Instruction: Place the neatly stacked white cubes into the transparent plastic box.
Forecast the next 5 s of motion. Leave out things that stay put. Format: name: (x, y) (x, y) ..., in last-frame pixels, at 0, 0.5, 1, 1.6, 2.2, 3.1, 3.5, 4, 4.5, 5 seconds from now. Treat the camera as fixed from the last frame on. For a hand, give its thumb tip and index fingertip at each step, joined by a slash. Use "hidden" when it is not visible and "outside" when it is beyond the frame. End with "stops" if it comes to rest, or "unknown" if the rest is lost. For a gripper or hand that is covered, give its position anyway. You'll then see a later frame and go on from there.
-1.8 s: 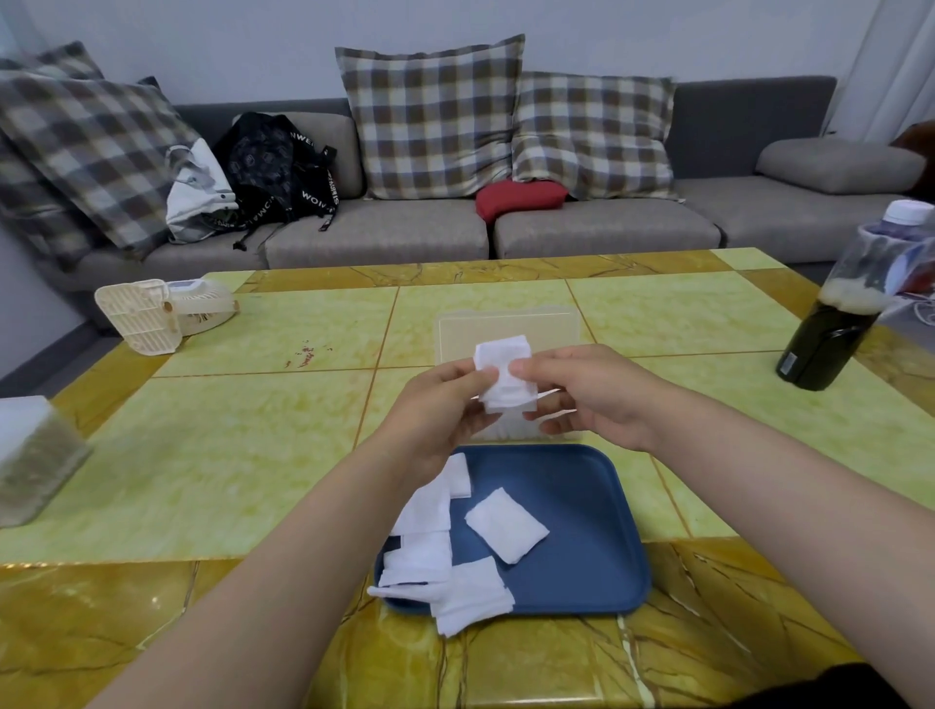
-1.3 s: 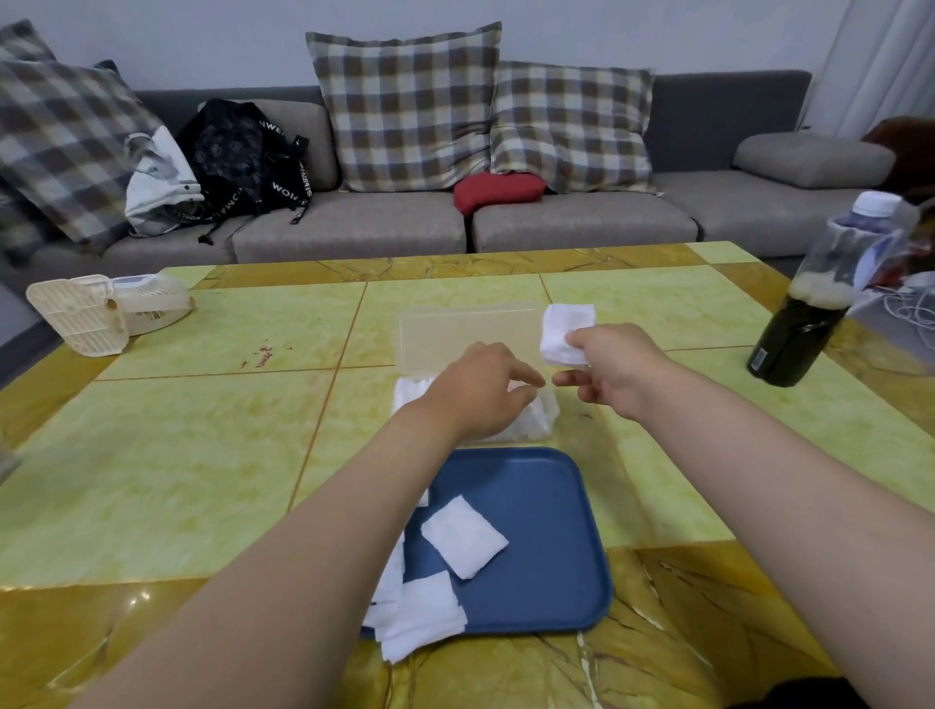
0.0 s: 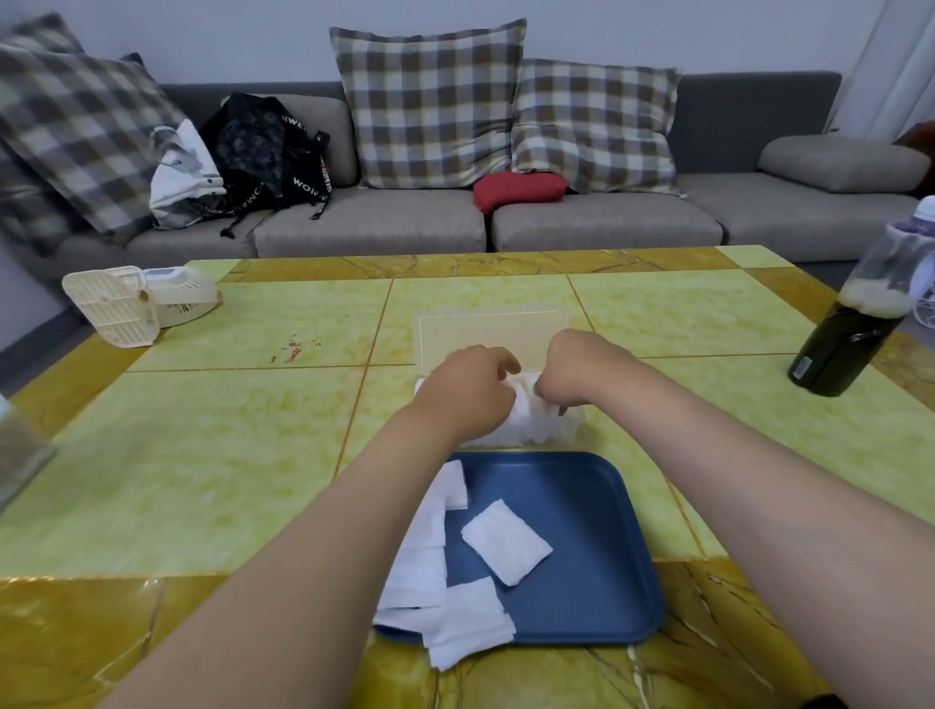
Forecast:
white cotton pad stack: (505, 541) (505, 541) (505, 541) (508, 542) (407, 435) (453, 420) (477, 410) (483, 374) (578, 330) (590, 337)
white cotton pad: (430, 523) (430, 523) (430, 523) (430, 523) (430, 523) (468, 398) hidden hidden hidden hidden
left hand: (502, 382)/(516, 364) (546, 433)/(539, 381) (501, 409)/(502, 365) (491, 500)/(486, 477) (389, 429)/(381, 434) (449, 413)/(449, 423) (452, 394)/(471, 406) (475, 386)/(489, 377) (527, 362)/(545, 366) (551, 395)/(556, 379)
right hand: (557, 385)/(557, 397) (586, 358)/(578, 387) (559, 391)/(533, 396) (507, 549)/(501, 515) (443, 454)/(432, 453) (467, 405)/(469, 402) (472, 412)/(485, 411) (488, 378)/(490, 377) (588, 341)/(584, 339) (604, 355)/(585, 358)

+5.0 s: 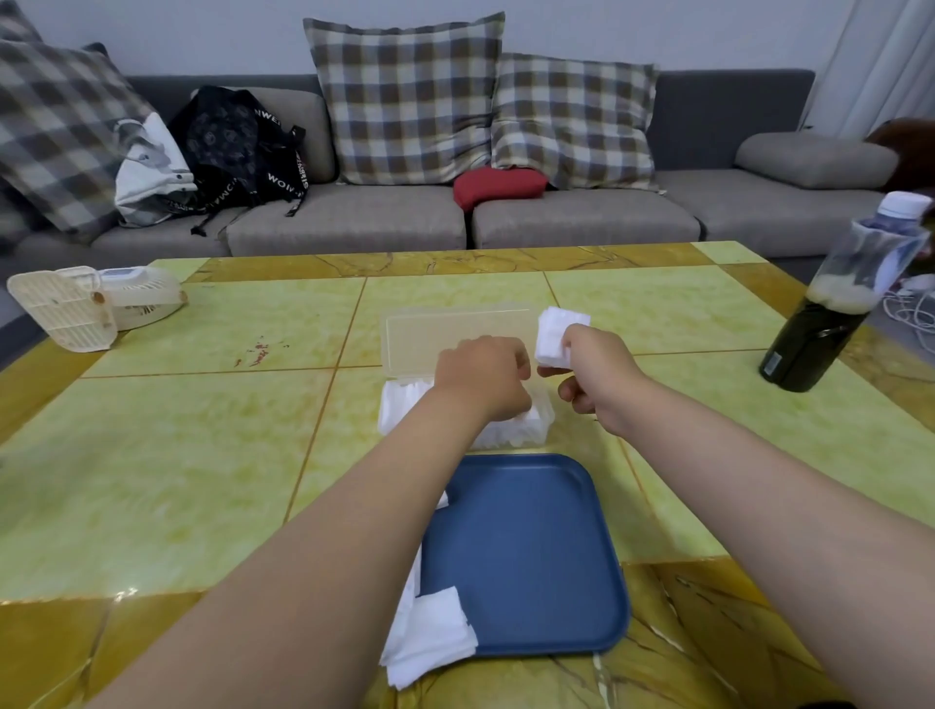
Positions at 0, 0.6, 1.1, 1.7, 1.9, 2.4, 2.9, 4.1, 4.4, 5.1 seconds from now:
white cotton pad stack: (560, 336) (515, 368) hidden hidden hidden hidden hidden hidden hidden hidden
white cotton pad stack: (441, 500) (441, 500) (441, 500) (441, 500) (441, 500) (441, 500) (441, 500) (392, 476) (378, 466) (420, 419)
white cotton pad: (413, 573) (413, 573) (413, 573) (413, 573) (413, 573) (413, 573) (413, 573) (413, 573) (390, 558) (427, 427)
left hand: (521, 396)/(526, 380) (486, 400)/(469, 382) (484, 406)/(462, 378) (475, 392)/(483, 380) (513, 444)/(502, 399) (473, 447)/(458, 375) (449, 432)/(452, 362) (369, 480)/(375, 484) (351, 464)/(361, 464) (417, 419)/(432, 419)
right hand: (574, 355)/(554, 358) (528, 376)/(536, 382) (531, 384)/(523, 384) (532, 379)/(548, 385) (541, 390)/(533, 391) (502, 443)/(494, 379) (489, 446)/(478, 378) (415, 472)/(436, 476) (386, 561)/(402, 535) (431, 417)/(440, 409)

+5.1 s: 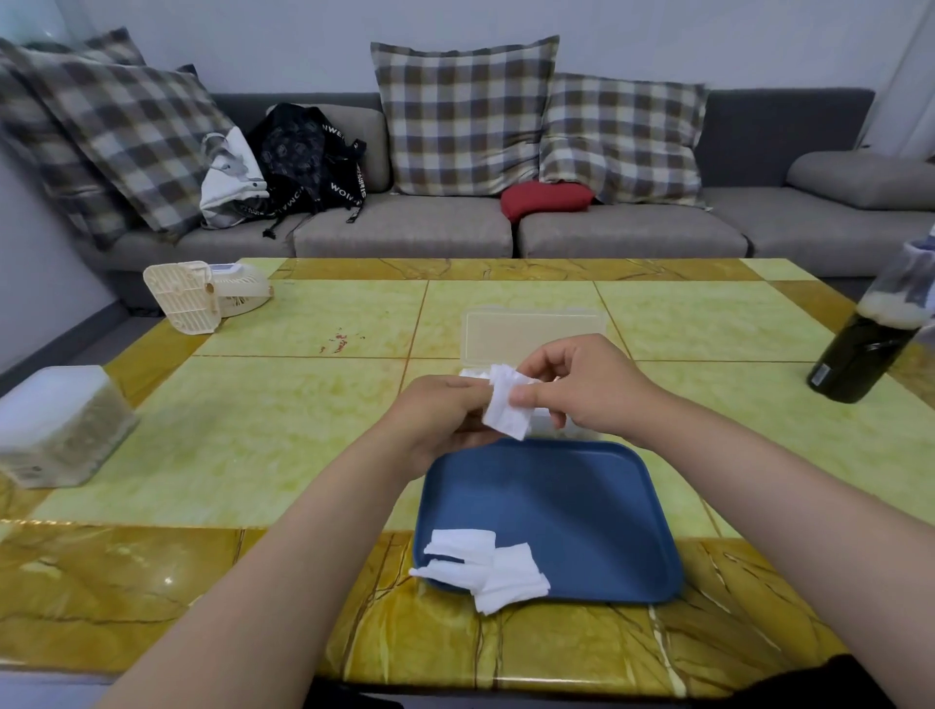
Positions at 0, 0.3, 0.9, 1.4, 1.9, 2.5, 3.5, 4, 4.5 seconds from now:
white cotton pad stack: (497, 401) (513, 410) (467, 402) (470, 397) (475, 399) (511, 397) (467, 385) (515, 395) (528, 379)
white cotton pad: (460, 545) (460, 545) (460, 544) (516, 504) (515, 426) (512, 395) hidden hidden hidden
white cotton pad: (449, 573) (449, 573) (449, 573) (449, 573) (449, 573) (449, 573) (494, 430) (517, 391) hidden
left hand: (499, 398)/(509, 399) (499, 402)/(511, 411) (451, 406)/(457, 409) (457, 401)/(459, 404) (466, 403)/(470, 401) (503, 374)/(515, 391) (462, 385)/(461, 390) (504, 391)/(512, 398) (522, 384)/(528, 377)
right hand: (513, 396)/(521, 390) (514, 399)/(519, 390) (458, 529)/(470, 509) (511, 498)/(505, 483) (521, 420)/(515, 414) (503, 395)/(531, 393) (502, 420)/(504, 422) (517, 382)/(524, 384) (527, 377)/(531, 385)

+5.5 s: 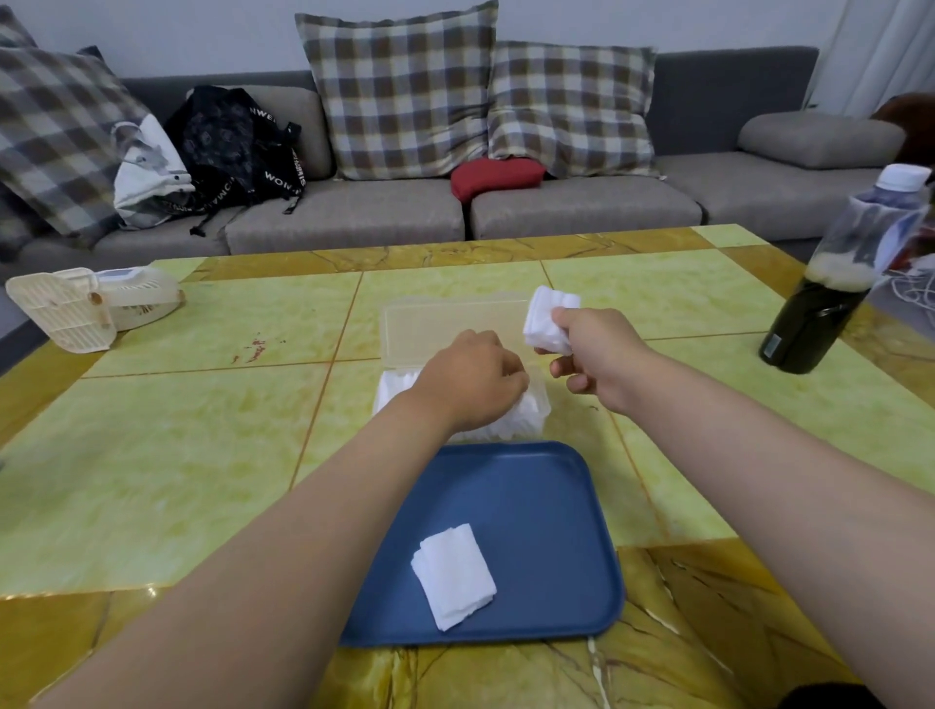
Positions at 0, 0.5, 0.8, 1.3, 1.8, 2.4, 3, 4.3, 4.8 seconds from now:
white cotton pad stack: (551, 319) (517, 357) (491, 372) hidden hidden hidden hidden hidden hidden
white cotton pad stack: (453, 576) (453, 576) (453, 576) (453, 576) (453, 576) (453, 576) (462, 581) (453, 392) (468, 368)
left hand: (524, 369)/(522, 383) (499, 396)/(484, 377) (480, 401)/(467, 374) (488, 384)/(486, 374) (506, 443)/(494, 370) (487, 440)/(460, 364) (425, 479)/(447, 475) (432, 384)/(459, 387) (460, 370)/(465, 362)
right hand: (560, 320)/(550, 332) (534, 346)/(535, 368) (519, 367)/(520, 373) (497, 379)/(519, 380) (515, 379)/(507, 358) (494, 428)/(493, 366) (462, 582)/(458, 553) (459, 378)/(463, 387) (464, 366)/(469, 372)

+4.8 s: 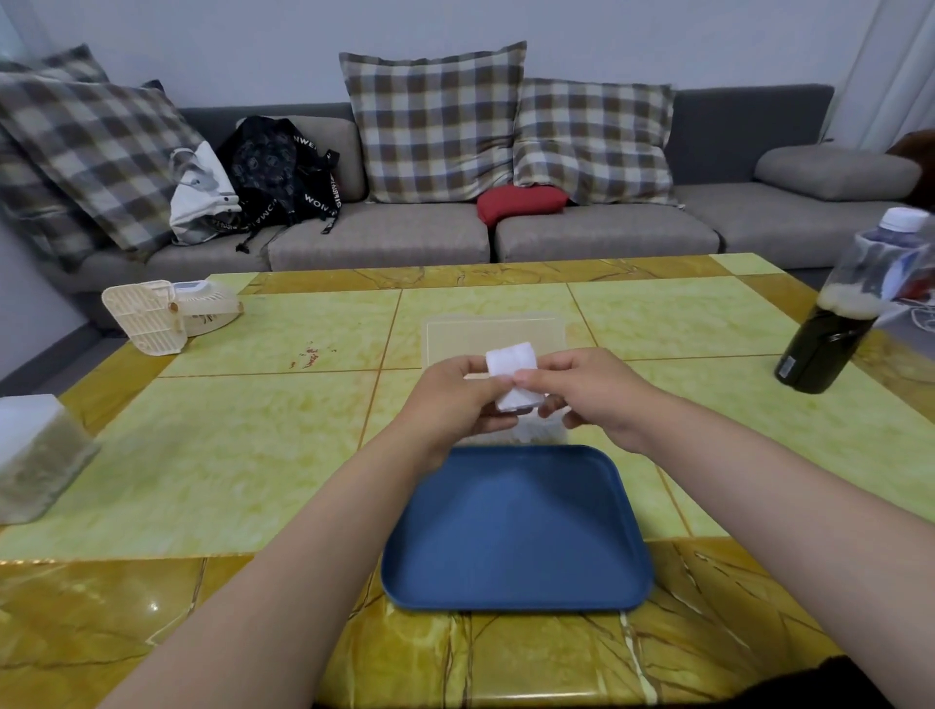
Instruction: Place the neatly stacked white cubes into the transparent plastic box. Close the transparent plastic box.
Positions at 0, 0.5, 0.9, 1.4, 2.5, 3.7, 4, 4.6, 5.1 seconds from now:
white cotton pad stack: (514, 376) (585, 342) (565, 351) (546, 363) hidden hidden hidden hidden hidden
transparent plastic box with hinged lid: (494, 379) (494, 379) (494, 379) (494, 379) (494, 379) (494, 379) (494, 379) (493, 374) (496, 408)
left hand: (510, 377)/(512, 371) (548, 382)/(563, 370) (560, 377)/(552, 394) (542, 396)/(528, 395) (517, 390)/(511, 390) (501, 422)/(477, 363) (500, 410)/(481, 362) (414, 316)/(434, 321) (446, 395)/(454, 385)
right hand: (513, 373)/(515, 379) (596, 353)/(581, 355) (581, 348)/(572, 356) (559, 357)/(567, 374) (544, 388)/(543, 400) (500, 432)/(492, 366) (507, 430)/(495, 372) (556, 340)/(548, 313) (564, 405)/(515, 387)

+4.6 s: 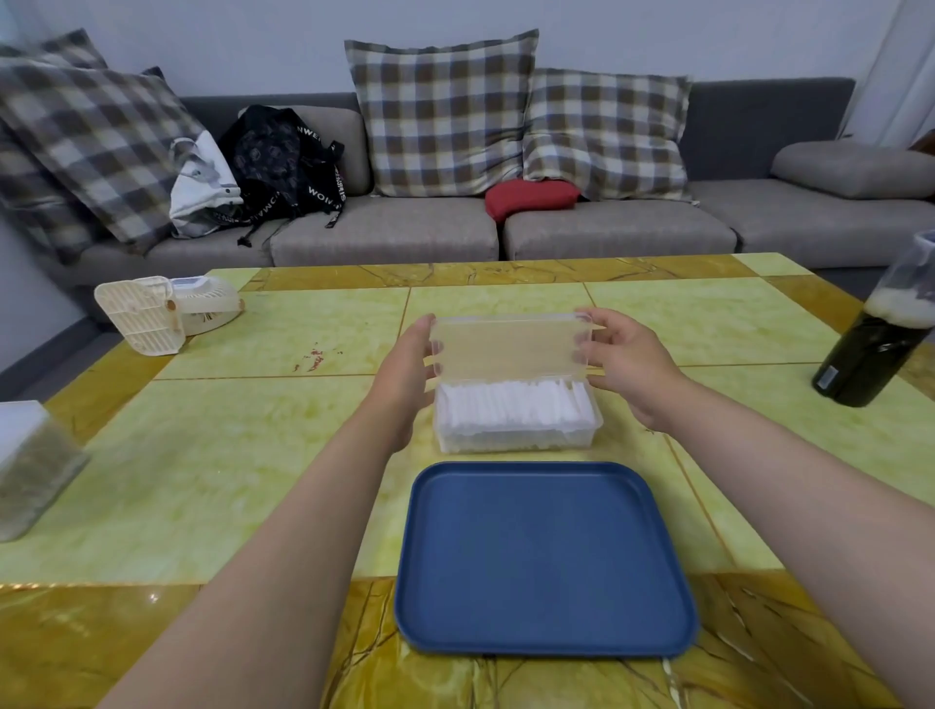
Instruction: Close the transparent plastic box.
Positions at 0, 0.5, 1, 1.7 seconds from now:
transparent plastic box with hinged lid: (514, 383) (518, 420) (514, 421) (510, 423)
left hand: (429, 320)/(450, 325) (464, 407)/(471, 395) (469, 435)/(471, 397) (458, 402)/(441, 367)
right hand: (582, 346)/(572, 316) (592, 419)/(538, 398) (557, 437)/(536, 404) (555, 455)/(534, 391)

